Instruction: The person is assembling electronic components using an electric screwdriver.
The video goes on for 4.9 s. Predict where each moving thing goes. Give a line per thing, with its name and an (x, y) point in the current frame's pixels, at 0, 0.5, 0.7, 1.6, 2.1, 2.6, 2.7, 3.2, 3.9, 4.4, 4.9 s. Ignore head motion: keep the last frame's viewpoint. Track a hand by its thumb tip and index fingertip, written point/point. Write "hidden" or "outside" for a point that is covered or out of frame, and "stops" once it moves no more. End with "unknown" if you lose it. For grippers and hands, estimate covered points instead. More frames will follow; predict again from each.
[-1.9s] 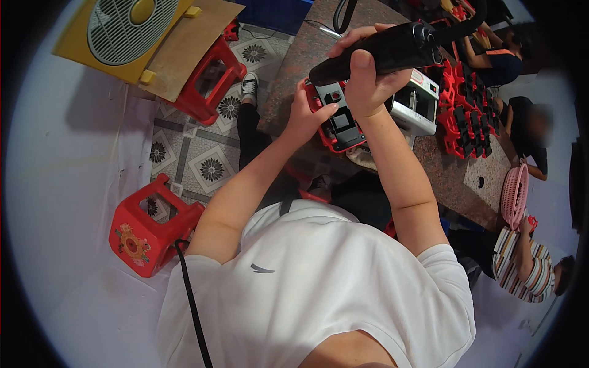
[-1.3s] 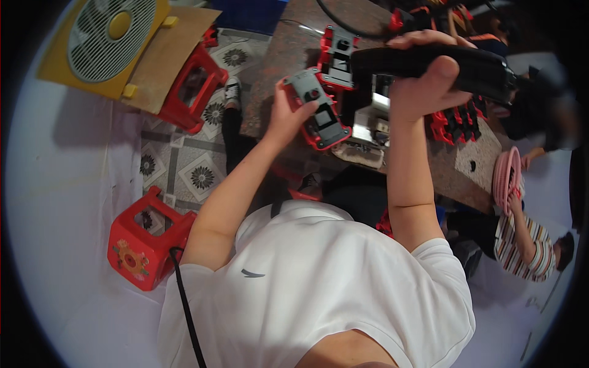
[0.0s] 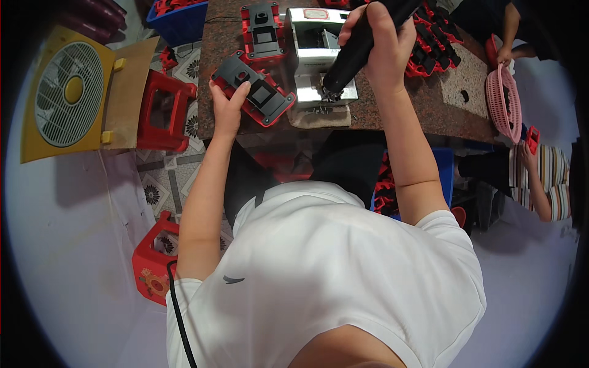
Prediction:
black electric screwdriver: (364, 41) (377, 65) (378, 56) (205, 29) (165, 30) (232, 1) outside (393, 77) (338, 98) (369, 102) (363, 119)
red and black toy car body: (252, 88) (251, 89) (252, 89) (258, 90) (257, 96) (256, 95) (241, 90) (247, 94) (472, 57) (438, 124) (469, 102)
red and black toy car body: (262, 30) (262, 30) (262, 30) (262, 30) (262, 30) (262, 30) (262, 30) (262, 30) hidden (448, 88) (457, 52)
left hand: (245, 83)/(228, 70) (245, 84)/(228, 71) (245, 83)/(229, 71) (250, 82)/(226, 68) (250, 83)/(225, 70) (246, 86)/(225, 73) (231, 85)/(218, 71) (244, 86)/(251, 56) (459, 55)/(470, 5) (447, 126)/(455, 109) (438, 67)/(443, 48)
right hand: outside (345, 71)/(364, 37) (344, 65)/(364, 31) outside (132, 37)/(147, 3) (191, 16)/outside outside (371, 83)/(385, 66) (330, 111)/(342, 88) (362, 120)/(366, 104) (356, 119)/(359, 95)

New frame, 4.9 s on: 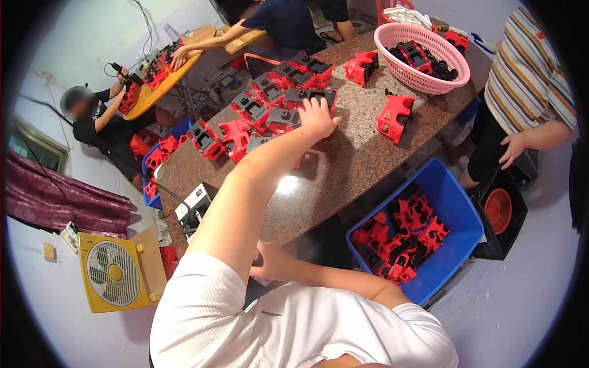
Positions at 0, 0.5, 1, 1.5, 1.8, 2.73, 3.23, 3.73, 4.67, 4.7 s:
black electric screwdriver: (257, 259) (247, 253) (256, 245) (246, 250) (240, 256) (368, 185) (363, 190) (383, 171) (177, 246) (182, 248)
red and black toy car body: (283, 120) (283, 120) (283, 120) (283, 120) (283, 120) (272, 141) (286, 139) (307, 164) (166, 228) (169, 230)
red and black toy car body: (309, 98) (316, 118) (328, 127) (314, 138) (311, 144) (310, 140) (322, 139) (343, 164) (178, 226) (180, 230)
left hand: (338, 117)/(326, 95) (319, 141)/(320, 131) (320, 127)/(335, 117) (317, 132)/(325, 135) (313, 149)/(331, 148) (313, 167)/(306, 146) (322, 162)/(319, 144) (337, 194)/(337, 175) (187, 246)/(173, 234) (187, 247)/(171, 235)
right hand: (243, 266)/(246, 240) (247, 268)/(252, 247) (253, 263)/(259, 240) (247, 269)/(250, 244) (245, 274)/(245, 249) (349, 176)/(362, 166) (340, 182)/(357, 166) (366, 154)/(388, 135) (170, 256)/(166, 228) (173, 255)/(168, 231)

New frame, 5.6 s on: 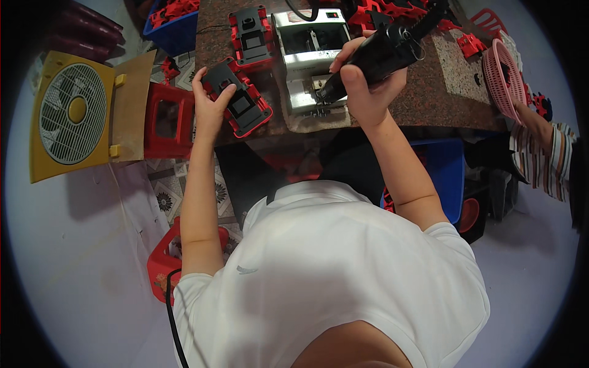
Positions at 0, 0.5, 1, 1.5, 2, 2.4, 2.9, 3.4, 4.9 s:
black electric screwdriver: (373, 61) (348, 49) (307, 56) (281, 51) (361, 65) (315, 74) (254, 87) (343, 51) (196, 32)
red and black toy car body: (236, 98) (240, 99) (243, 99) (242, 99) (243, 100) (246, 99) (242, 96) (249, 97) (249, 109)
left hand: (234, 83)/(208, 68) (237, 88)/(209, 76) (240, 89)/(220, 79) (241, 88)/(223, 79) (240, 88)/(223, 80) (244, 86)/(222, 81) (247, 88)/(224, 82) (245, 88)/(224, 81) (249, 98)/(226, 83)
right hand: (336, 63)/(362, 31) (326, 43)/(334, 18) (273, 76)/(290, 23) (233, 89)/(247, 34) (332, 67)/(353, 33) (323, 86)/(305, 26) (221, 132)/(215, 70) (333, 52)/(333, 12) (167, 26)/(187, 9)

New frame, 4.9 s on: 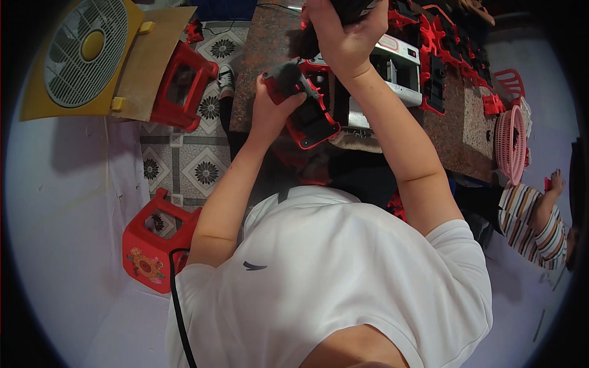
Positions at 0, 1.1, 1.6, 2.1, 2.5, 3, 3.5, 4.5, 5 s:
black electric screwdriver: (333, 17) (418, 74) (309, 20) (287, 9) (468, 107) (452, 130) (447, 113) (421, 95) (436, 109)
red and black toy car body: (300, 106) (307, 105) (303, 105) (309, 107) (331, 58) stops
red and black toy car body: (313, 63) (313, 63) (313, 63) (313, 63) (313, 63) (277, 61) (307, 26) (291, 99) (292, 98)
left hand: (303, 95)/(280, 70) (302, 90)/(281, 70) (309, 92)/(281, 69) (311, 91)/(281, 68) (311, 30)/(273, 17) (237, 35)/(268, 29) (277, 8)/(286, 6) (288, 94)/(271, 78) (287, 94)/(270, 80)
right hand: outside (453, 45)/(437, 22) outside (255, 1)/outside (468, 92)/(471, 74) (429, 126)/(449, 102) (414, 105)/(446, 90) (373, 92)/(405, 73) (446, 99)/(439, 65)

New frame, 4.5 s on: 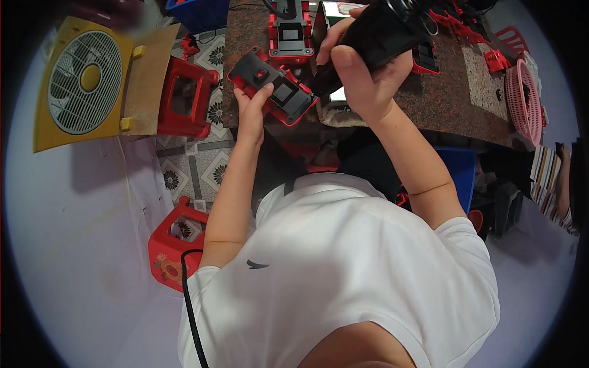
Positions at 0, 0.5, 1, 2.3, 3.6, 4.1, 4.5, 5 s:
black electric screwdriver: (373, 41) (389, 49) (407, 55) (420, 64) outside outside outside outside
red and black toy car body: (271, 87) (273, 86) (274, 86) (277, 84) (281, 86) (278, 87) (281, 86) (284, 87)
left hand: (268, 83)/(251, 72) (267, 84)/(252, 74) (269, 83)/(252, 74) (273, 81)/(256, 70) (278, 82)/(254, 68) (275, 81)/(247, 66) (278, 66)/(249, 51) (278, 65)/(253, 51)
right hand: (314, 53)/(347, 24) (385, 30)/(382, 3) (397, 40)/(400, 18) (397, 68)/(406, 27) outside outside outside (195, 5)/outside

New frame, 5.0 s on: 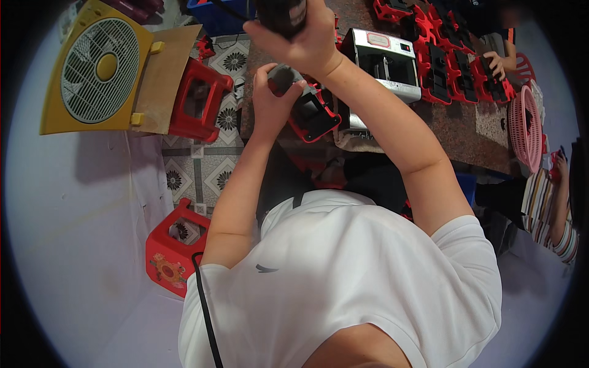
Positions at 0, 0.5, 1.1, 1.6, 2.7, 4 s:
black electric screwdriver: (282, 17) outside outside outside (265, 7) hidden
red and black toy car body: (306, 106) (298, 107) (273, 94) (273, 91) (301, 110) (304, 110)
left hand: (303, 84)/(278, 66) (294, 81)/(279, 59) (278, 60)/(271, 49) (282, 61)/(274, 49) (300, 80)/(283, 58) (303, 80)/(287, 61)
right hand: (246, 17)/outside (253, 1)/outside (218, 2)/outside outside (251, 9)/outside (264, 4)/outside

